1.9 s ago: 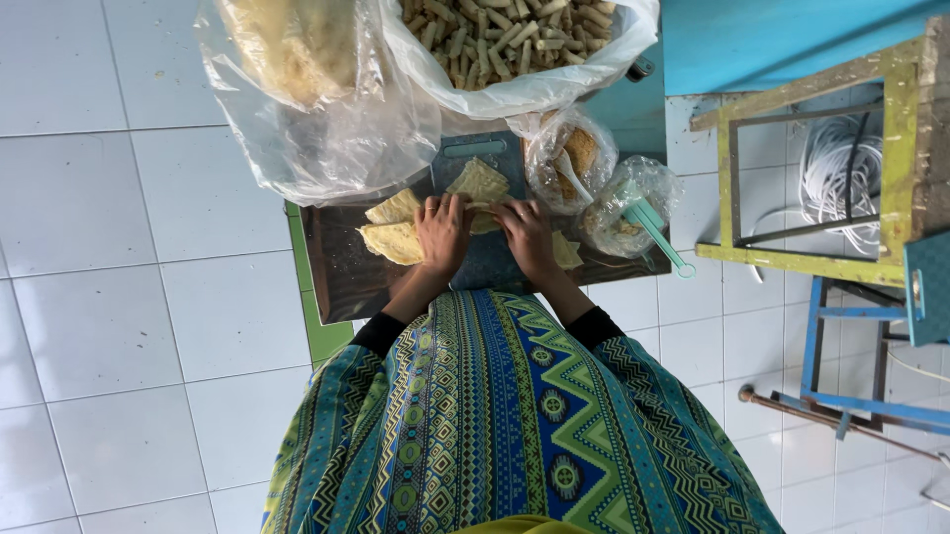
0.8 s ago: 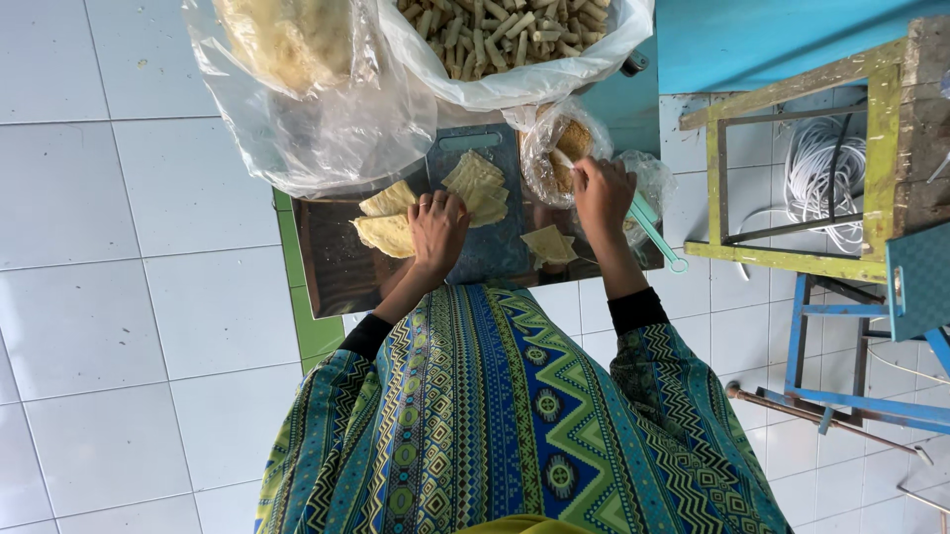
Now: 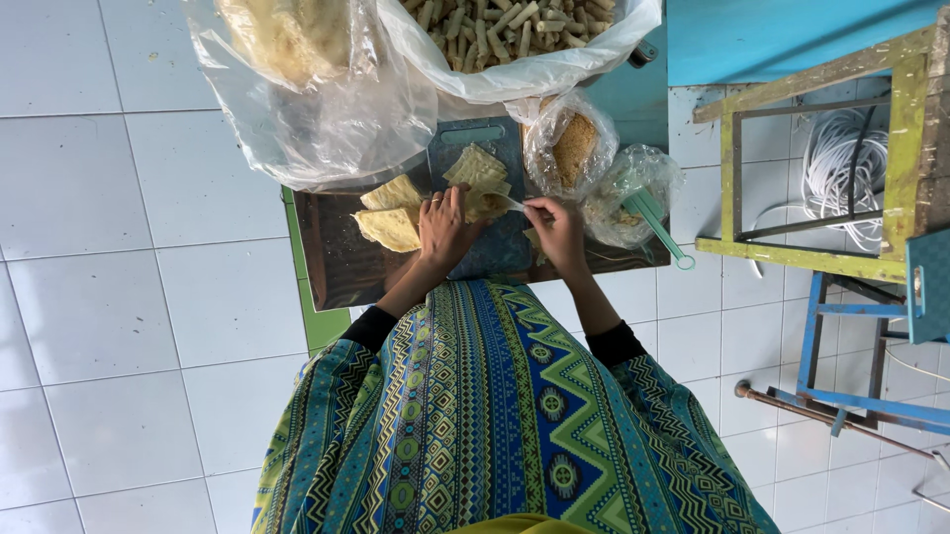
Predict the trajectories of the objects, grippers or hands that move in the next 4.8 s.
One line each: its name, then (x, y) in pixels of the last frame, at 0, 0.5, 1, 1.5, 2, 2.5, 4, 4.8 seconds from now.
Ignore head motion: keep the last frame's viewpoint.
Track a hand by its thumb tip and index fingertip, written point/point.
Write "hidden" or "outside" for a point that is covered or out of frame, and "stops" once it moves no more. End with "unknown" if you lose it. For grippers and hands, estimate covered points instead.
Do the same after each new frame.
white plastic spoon: (506, 202) (497, 204) (519, 194) (573, 159) stops
left hand: (489, 222)/(466, 187) (492, 220)/(467, 188) (475, 214)/(467, 186) (468, 219)/(466, 190) (472, 222)/(474, 212) (471, 209)/(474, 200) (475, 195)/(463, 187) (477, 179)/(467, 157)
right hand: (526, 208)/(526, 203) (519, 211)/(518, 206) (537, 204)/(534, 199) (514, 210)/(526, 205) (486, 225)/(493, 204) (483, 210)/(495, 205) (488, 190)/(510, 179) (498, 202)/(491, 188)

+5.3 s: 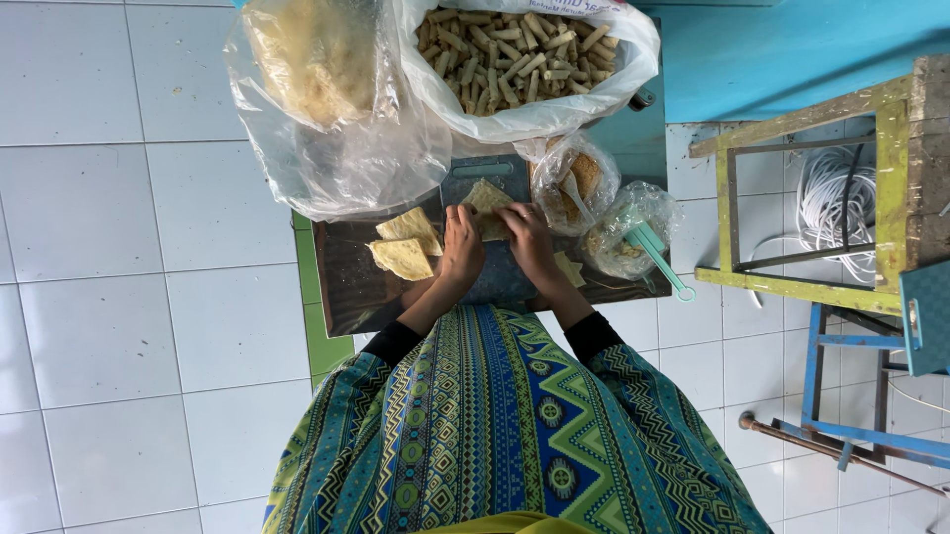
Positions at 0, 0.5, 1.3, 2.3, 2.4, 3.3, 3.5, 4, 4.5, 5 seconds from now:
white plastic spoon: (573, 191) (573, 191) (571, 197) (587, 197) (584, 197) (508, 226) (515, 224) (575, 200) stops
pale yellow pastry wrapper: (491, 225) (598, 70) hidden hidden hidden hidden hidden hidden hidden hidden
pale yellow pastry wrapper: hidden hidden (486, 214) (485, 213) (485, 214) (487, 221) (490, 219) (481, 237) (478, 241) (482, 247)
left hand: (476, 227)/(472, 208) (478, 224)/(473, 219) (481, 237)/(472, 220) (477, 237)/(473, 216) (477, 237)/(472, 216) (483, 239)/(471, 214) (480, 237)/(471, 215) (464, 249)/(459, 223) (460, 248)/(456, 219) (476, 266)/(475, 232)
right hand: (511, 228)/(497, 208) (630, 91)/(621, 74) (582, 222)/(592, 214) (609, 214)/(608, 206) (608, 218)/(606, 210) (533, 239)/(529, 229) (539, 238)/(536, 228) (577, 214)/(590, 204) (492, 245)/(504, 239) (492, 256)/(496, 243)

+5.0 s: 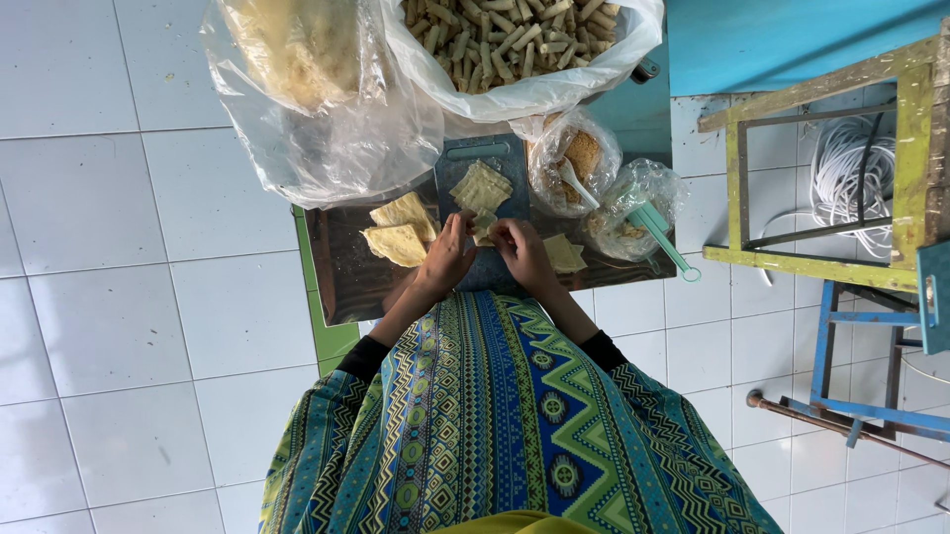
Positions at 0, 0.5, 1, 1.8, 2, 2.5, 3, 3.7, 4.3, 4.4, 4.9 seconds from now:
pale yellow pastry wrapper: (482, 230) (485, 229) (484, 231) (484, 222) (486, 219) (485, 220) (490, 220) (582, 70) hidden hidden hidden
left hand: (476, 249)/(474, 215) (469, 240)/(475, 234) (472, 243)/(473, 235) (476, 224)/(473, 220) (477, 217)/(468, 214) (477, 221)/(473, 218) (480, 215)/(471, 207) (477, 208)/(465, 196) stops
right hand: (493, 238)/(496, 225) (492, 238)/(492, 230) (493, 242)/(495, 232) (492, 221)/(495, 215) (489, 216)/(501, 207) (495, 220)/(496, 215) (498, 212)/(501, 206) (605, 106)/(603, 93) (576, 190)/(583, 179) (576, 190)/(581, 180) (601, 189)/(603, 185)

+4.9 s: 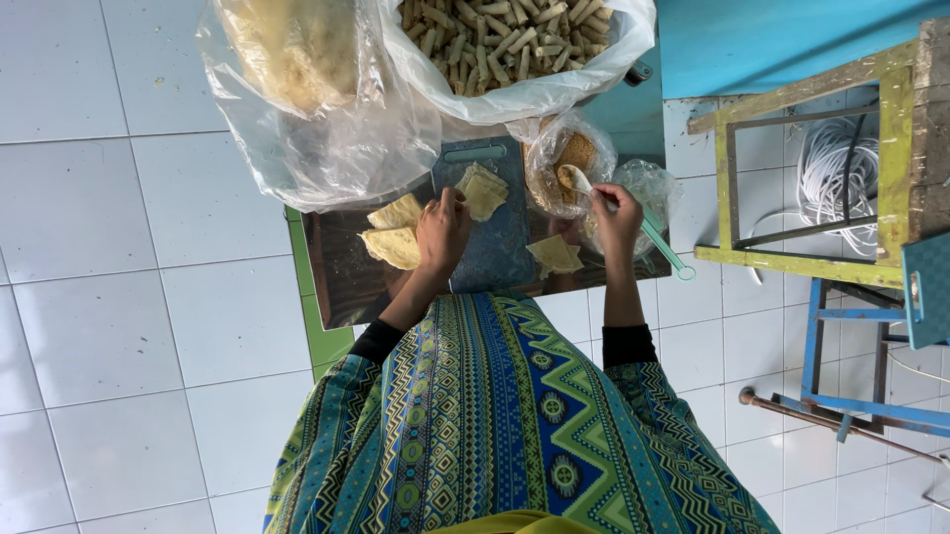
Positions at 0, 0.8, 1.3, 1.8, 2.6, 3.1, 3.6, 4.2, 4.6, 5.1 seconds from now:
white plastic spoon: (579, 179) (502, 210) (504, 209) (531, 203) (492, 244) (495, 244) (574, 176) stops
pale yellow pastry wrapper: (481, 194) (474, 200) (470, 206) (501, 226) (484, 238) stops
small pastry wrapper scrap: hidden hidden hidden hidden hidden hidden (549, 252) (550, 255) (568, 246) (568, 246)
left hand: (467, 208)/(460, 201) (463, 214)/(454, 196) (452, 215)/(444, 197) (492, 225)/(484, 209) (477, 257)/(466, 226) (478, 258)/(467, 225) (474, 265)/(466, 224) (472, 267)/(466, 225) (470, 267)/(465, 227) (478, 264)/(470, 227)
right hand: (594, 191)/(596, 186) (521, 219)/(519, 215) (520, 216)/(517, 214) (549, 216)/(546, 213) (512, 255)/(510, 248) (516, 255)/(513, 248) (591, 198)/(585, 195) (572, 255)/(577, 252) (590, 252)/(594, 252) (585, 244)/(588, 243)

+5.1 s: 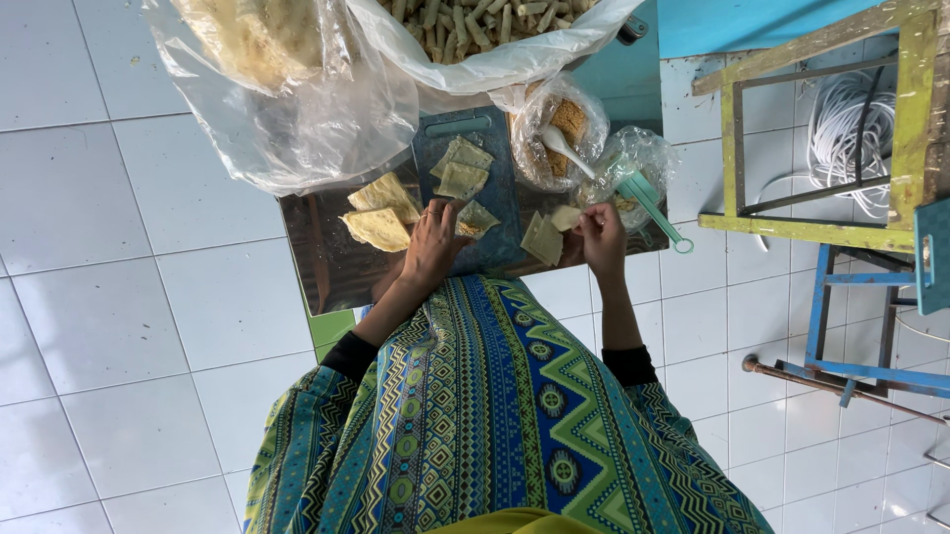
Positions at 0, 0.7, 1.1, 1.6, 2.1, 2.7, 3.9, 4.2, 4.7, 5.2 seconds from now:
small pastry wrapper scrap: (566, 218) (473, 221) (473, 221) (472, 225) hidden hidden hidden hidden hidden hidden
left hand: (472, 241)/(461, 203) (461, 228)/(458, 219) (457, 236)/(452, 224) (454, 231)/(448, 227) (462, 241)/(460, 221) (456, 244)/(464, 228) (470, 232)/(468, 226) (472, 231)/(470, 224) (457, 239)/(469, 224) (469, 239)/(467, 226)
right hand: (583, 215)/(586, 215) (492, 227)/(491, 220) (487, 238)/(491, 231) (488, 228)/(501, 226) (492, 223)/(490, 222) (498, 246)/(487, 227) (483, 231)/(486, 224) (486, 236)/(484, 229) (482, 251)/(482, 230) (485, 228)/(487, 226)

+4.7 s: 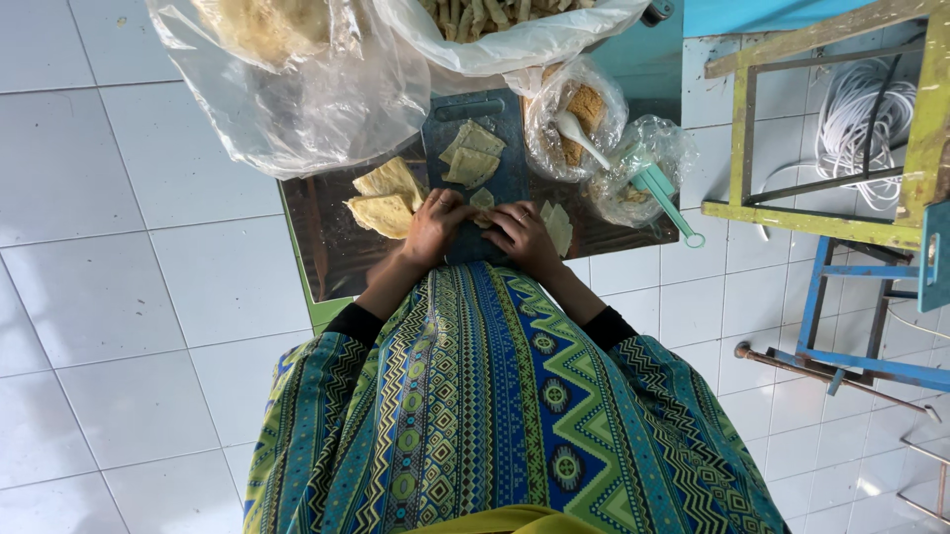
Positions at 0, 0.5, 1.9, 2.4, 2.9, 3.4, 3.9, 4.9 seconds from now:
white plastic spoon: (576, 131) (576, 131) (576, 131) (576, 131) (576, 131) (576, 131) (579, 130) (580, 151)
pale yellow pastry wrapper: (481, 212) (479, 211) (481, 205) (479, 198) (495, 192) hidden hidden hidden
pale yellow pastry wrapper: (471, 166) (471, 166) (471, 166) (471, 166) (475, 159) (494, 158) (521, 181) (501, 194)
white plastic bag of pastry rolls: (508, 19) (508, 19) (508, 19) (508, 19) (508, 19) (508, 19) (508, 19) outside
left hand: (462, 223)/(475, 208) (474, 223)/(472, 210) (473, 209)/(474, 203) (465, 187)/(453, 173) (471, 182)/(461, 176) (499, 169)/(484, 148) (535, 167)/(520, 145) (488, 208)/(480, 183)
right hand: (487, 236)/(488, 215) (490, 212)/(492, 210) (488, 213)/(490, 205) (488, 205)/(487, 193) (504, 201)/(498, 176) (593, 85)/(599, 78) (591, 156)/(594, 143) outside

